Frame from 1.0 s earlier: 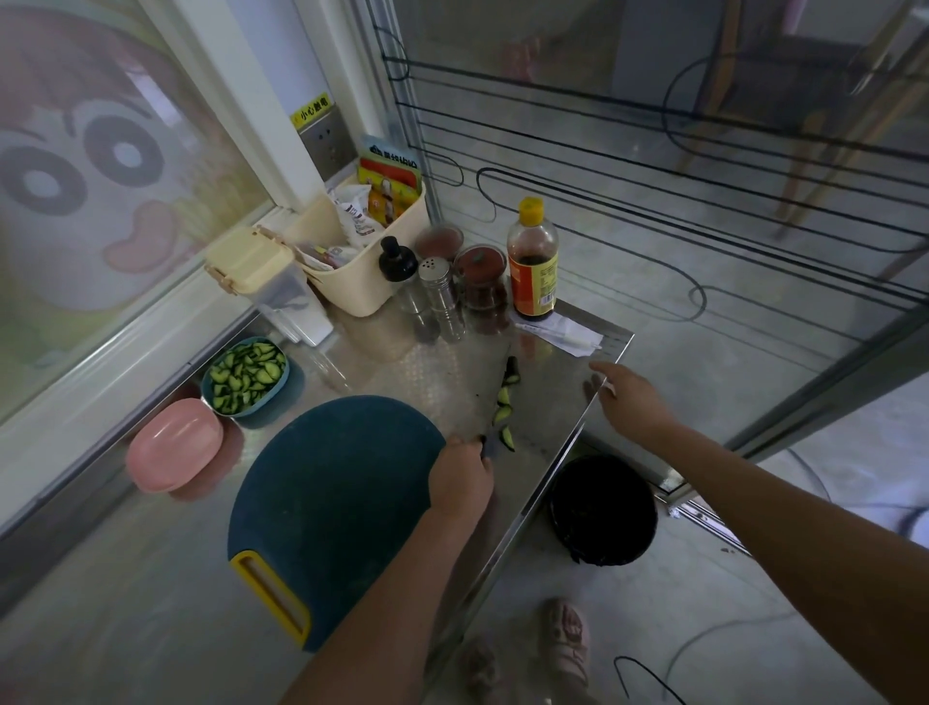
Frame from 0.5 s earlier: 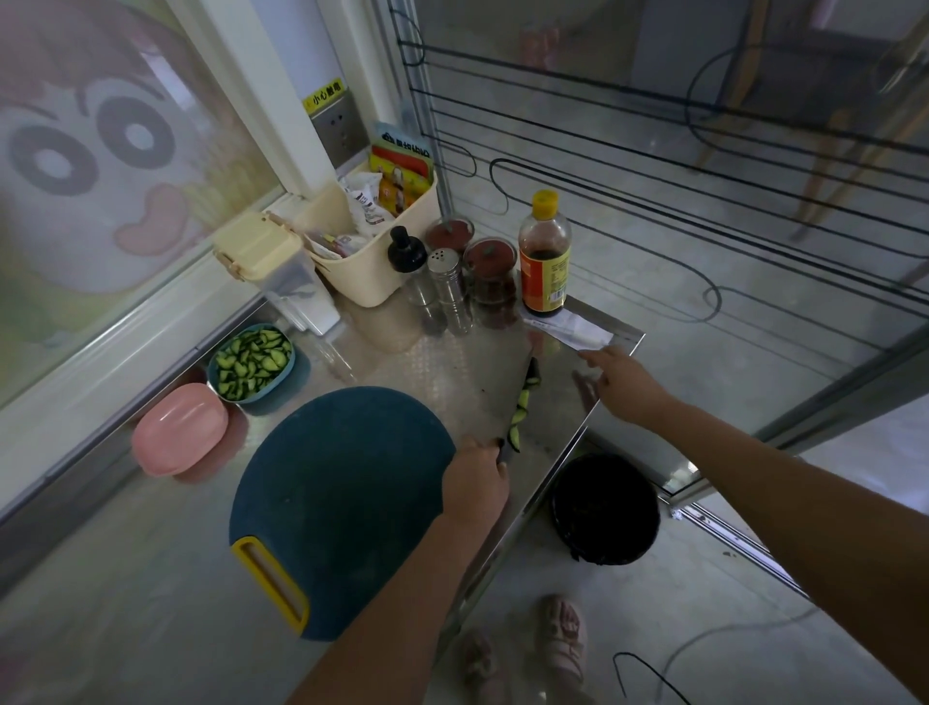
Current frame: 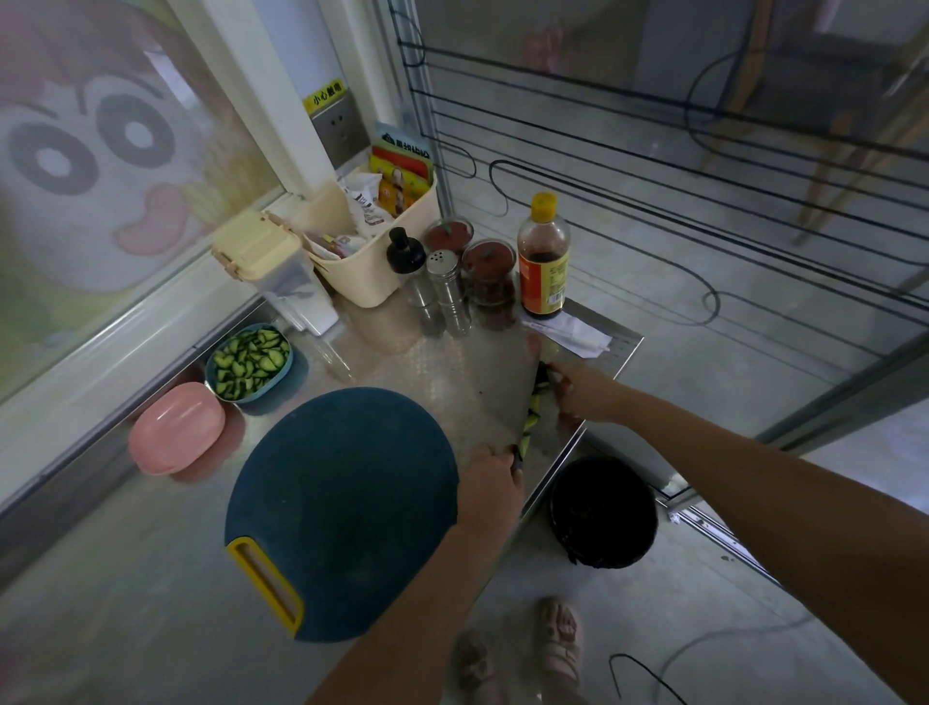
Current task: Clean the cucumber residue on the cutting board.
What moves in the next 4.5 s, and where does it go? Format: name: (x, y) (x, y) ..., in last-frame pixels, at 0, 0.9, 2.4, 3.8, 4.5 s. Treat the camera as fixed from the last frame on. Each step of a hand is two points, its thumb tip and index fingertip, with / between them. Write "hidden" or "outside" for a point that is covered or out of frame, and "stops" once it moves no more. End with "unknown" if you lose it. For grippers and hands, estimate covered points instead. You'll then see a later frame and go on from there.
black kitchen knife: (525, 422) (548, 417) (597, 397) (414, 373) (419, 362)
cucumber scraps: (534, 411) (558, 418) hidden (538, 533) (538, 533)
left hand: (514, 459)/(512, 450) (539, 460)/(535, 453) (607, 449)/(601, 459) (324, 550)/(273, 475) (338, 535)/(289, 462)
right hand: (572, 400)/(546, 372) (562, 400)/(560, 384) (606, 400)/(621, 426) (435, 378)/(424, 394) (450, 374)/(436, 350)

